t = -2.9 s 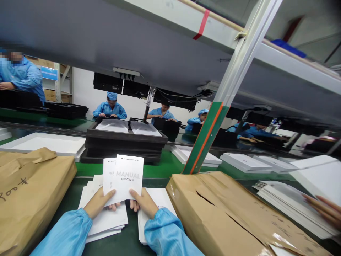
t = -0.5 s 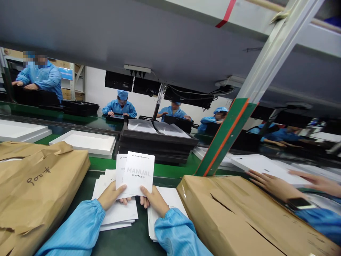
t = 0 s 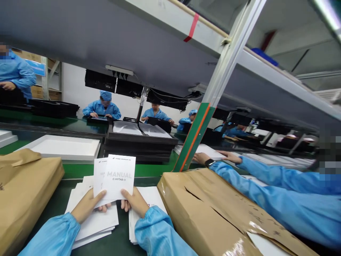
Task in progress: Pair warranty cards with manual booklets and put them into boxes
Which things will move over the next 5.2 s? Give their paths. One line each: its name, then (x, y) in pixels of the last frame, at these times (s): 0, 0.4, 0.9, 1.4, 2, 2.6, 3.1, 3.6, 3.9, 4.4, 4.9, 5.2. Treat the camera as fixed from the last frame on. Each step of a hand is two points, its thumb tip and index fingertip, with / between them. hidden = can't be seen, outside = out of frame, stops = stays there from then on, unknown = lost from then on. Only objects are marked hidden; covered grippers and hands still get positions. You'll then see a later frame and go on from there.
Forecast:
white warranty policy card: (102, 181) (103, 182) (103, 181) (103, 182) (101, 180) (97, 146) (82, 144) (89, 148) stops
white manual booklet: (120, 178) (120, 178) (120, 178) (121, 178) (119, 177) (128, 169) (126, 169) (128, 170) (126, 161) (115, 148) (114, 150) (114, 150)
left hand: (109, 190)/(110, 202) (111, 191)/(111, 203) (111, 190)/(110, 203) (110, 191)/(110, 203) (110, 190)/(109, 201) (88, 152)/(88, 152) (78, 136)/(78, 137) unknown
right hand: (122, 188)/(120, 200) (122, 188)/(120, 199) (123, 188)/(119, 198) (123, 188)/(119, 198) (123, 188)/(119, 196) (125, 181)/(124, 195) (124, 181)/(124, 196) (125, 182)/(124, 185) (126, 178)/(125, 182) (122, 151)/(121, 151) (123, 147)/(123, 147) (119, 175)/(119, 171)

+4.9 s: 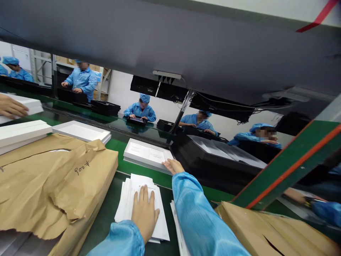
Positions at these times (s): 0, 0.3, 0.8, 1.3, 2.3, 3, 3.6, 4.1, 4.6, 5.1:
white warranty policy card: (148, 206) (148, 206) (153, 210) (150, 186) (152, 185) (152, 188) (150, 185) (144, 178) (142, 178) (143, 181)
white manual booklet: (197, 233) (197, 233) (197, 233) (197, 233) (184, 190) (165, 186) (161, 187) (158, 187) (153, 190) (153, 189)
left hand: (158, 208)/(154, 192) (138, 186)/(137, 178) (144, 194)/(138, 180) (152, 192)/(151, 186) (150, 190)/(148, 182) (159, 197)/(154, 187) (154, 194)/(151, 188) (146, 187)/(144, 185) (145, 187)/(141, 181) (146, 188)/(143, 182)
right hand: (168, 156)/(167, 155) (168, 187)/(167, 182) (170, 207)/(169, 207) (197, 205)/(196, 193) (213, 210)/(216, 209) (177, 203)/(171, 200) (172, 204)/(167, 202) (170, 208)/(163, 206) (169, 214)/(161, 213) (168, 213)/(162, 211)

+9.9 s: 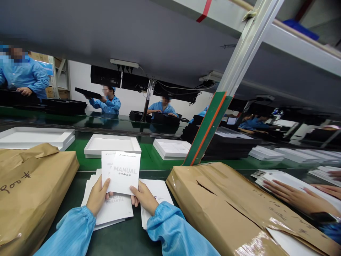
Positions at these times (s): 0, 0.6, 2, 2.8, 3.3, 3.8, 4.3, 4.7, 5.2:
white warranty policy card: (109, 171) (108, 171) (103, 142) stops
white manual booklet: (126, 173) (125, 172) (131, 146) stops
white warranty policy card: (115, 204) (115, 204) (115, 204) (115, 204) (114, 192) (108, 173) (108, 174) (108, 174) (106, 170)
white manual booklet: (158, 198) (158, 198) (158, 198) (158, 198) (158, 198) (158, 198) (160, 202) (174, 176) (130, 161)
left hand: (112, 179)/(111, 175) (112, 178)/(111, 174) (99, 164)/(101, 163) (97, 174)/(98, 171) (102, 184)/(95, 171) (105, 180)/(105, 181) (103, 181)/(104, 181) (103, 180)/(104, 181) (109, 181)/(105, 172)
right hand: (131, 185)/(128, 185) (131, 184)/(128, 184) (142, 151)/(142, 149) (131, 179)/(131, 173) (130, 186)/(130, 186) (146, 180)/(145, 177) (165, 226)/(159, 217) (182, 186)/(181, 188) (136, 170)/(139, 168)

